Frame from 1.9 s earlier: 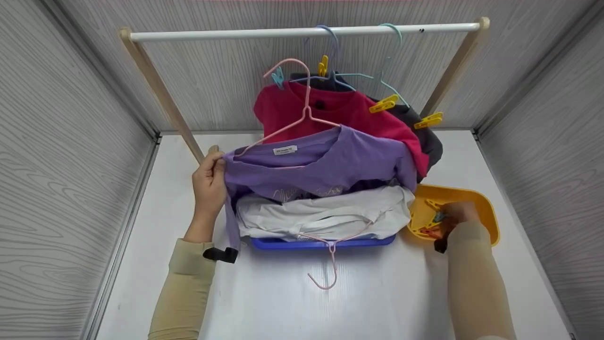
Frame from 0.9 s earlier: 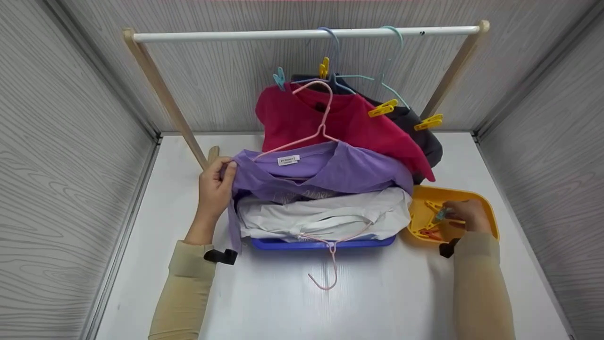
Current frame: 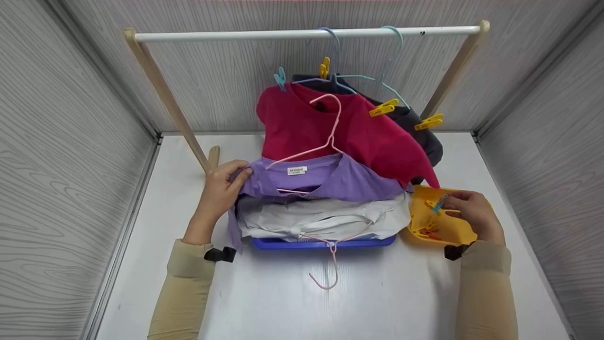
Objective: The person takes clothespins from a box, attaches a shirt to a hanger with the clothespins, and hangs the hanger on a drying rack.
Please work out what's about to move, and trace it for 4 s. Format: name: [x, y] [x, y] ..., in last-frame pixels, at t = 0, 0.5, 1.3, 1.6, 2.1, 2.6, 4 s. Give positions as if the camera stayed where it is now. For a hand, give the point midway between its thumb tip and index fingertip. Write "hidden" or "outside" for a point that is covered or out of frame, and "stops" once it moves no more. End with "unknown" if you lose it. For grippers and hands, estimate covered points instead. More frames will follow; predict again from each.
light blue clothespin: [439, 205] [432, 200] [388, 207] [365, 198] [328, 183] [295, 172] [257, 166]
right hand: [438, 192] [429, 189] [389, 196] [366, 189] [328, 174] [296, 163] [255, 159]

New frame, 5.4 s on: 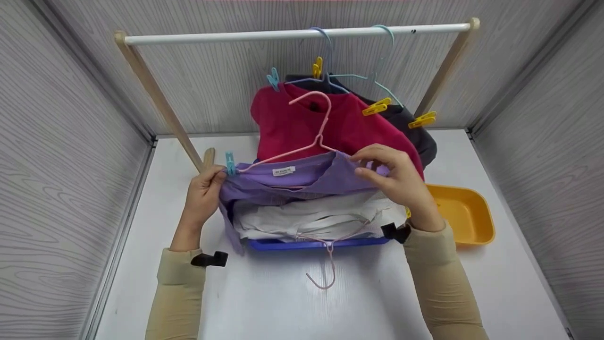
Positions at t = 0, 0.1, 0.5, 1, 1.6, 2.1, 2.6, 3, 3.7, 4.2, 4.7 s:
light blue clothespin: [230, 163] [229, 163] [223, 162] stops
yellow clothespin: [429, 203] [429, 203] [429, 203] [429, 203] [429, 203] [429, 203] [429, 203] [423, 204] [423, 204] [423, 194] [437, 179]
right hand: [350, 163] [361, 162] [398, 160] [447, 156] [436, 180] [428, 192] [419, 196] [420, 200] [418, 202] [419, 191] [436, 176]

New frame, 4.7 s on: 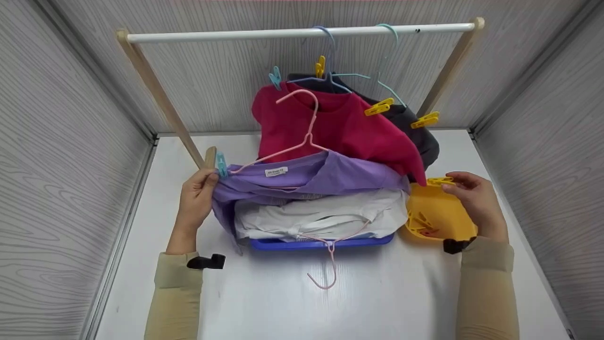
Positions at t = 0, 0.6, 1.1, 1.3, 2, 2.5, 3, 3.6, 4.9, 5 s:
purple shirt on pink hanger: [309, 178] [308, 177] [309, 175] [308, 174] [309, 175] [309, 175] [309, 175] [307, 178] [305, 161] [303, 158]
light blue clothespin: [221, 165] [217, 165] [213, 162] [214, 162] [215, 162] [215, 162] [216, 164] [213, 165] [215, 126] [214, 120]
yellow clothespin: [440, 181] [439, 174] [420, 166] [411, 164] [397, 162] [385, 160] [378, 160] [373, 158] [370, 127] [370, 120]
left hand: [216, 171] [214, 171] [211, 169] [212, 169] [213, 170] [213, 169] [213, 170] [211, 171] [206, 132] [205, 127]
right hand: [438, 177] [441, 168] [426, 160] [417, 159] [402, 158] [390, 156] [381, 156] [382, 156] [386, 136] [385, 129]

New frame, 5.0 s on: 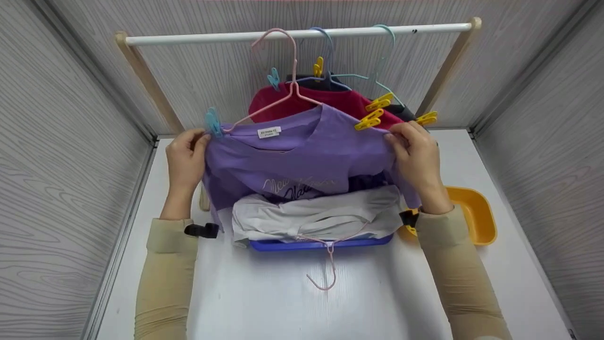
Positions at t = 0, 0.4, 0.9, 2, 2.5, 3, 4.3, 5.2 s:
light blue clothespin: [213, 122] [215, 105] [232, 106] [240, 91] stops
yellow clothespin: [369, 120] [370, 108] [366, 116] [364, 120] stops
left hand: [204, 129] [202, 113] [210, 123] [248, 187] [263, 221] [266, 222] [257, 209] [242, 203]
right hand: [384, 129] [384, 118] [382, 124] [393, 154] [411, 165] [430, 171] [437, 177] [418, 201]

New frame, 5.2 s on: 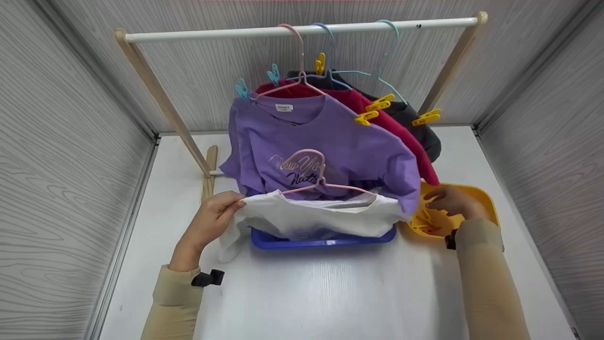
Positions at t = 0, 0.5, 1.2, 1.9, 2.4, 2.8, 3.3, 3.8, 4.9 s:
white shirt on pink hanger: [321, 215] [318, 219] [322, 208] [324, 206] [326, 204] stops
yellow clothespin: [427, 216] [427, 216] [423, 216] [424, 214] [428, 211] [430, 202] [429, 196] [439, 186] [402, 175]
left hand: [243, 201] [243, 206] [238, 190] [239, 188] [241, 185] [243, 184] [243, 184] [244, 183] [252, 180]
right hand: [421, 198] [419, 205] [417, 215] [422, 215] [425, 201] [428, 194] [429, 189] [435, 177] [406, 167]

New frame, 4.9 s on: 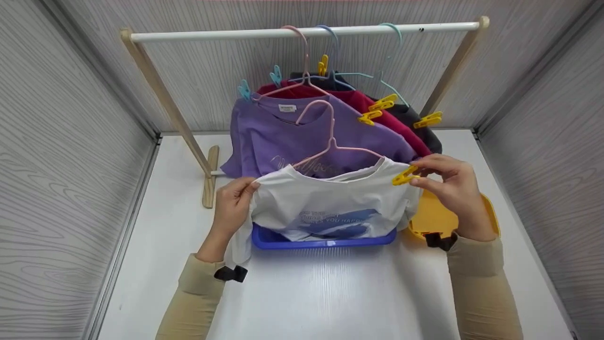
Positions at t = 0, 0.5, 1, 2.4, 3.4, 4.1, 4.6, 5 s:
yellow clothespin: [405, 176] [356, 177] [322, 176] [288, 172] [278, 169] [264, 167] stops
left hand: [254, 180] [258, 180] [260, 179] [262, 179] [256, 179] [246, 177] stops
right hand: [407, 168] [359, 172] [324, 171] [283, 164] [290, 174] [355, 156] [423, 149] [438, 159]

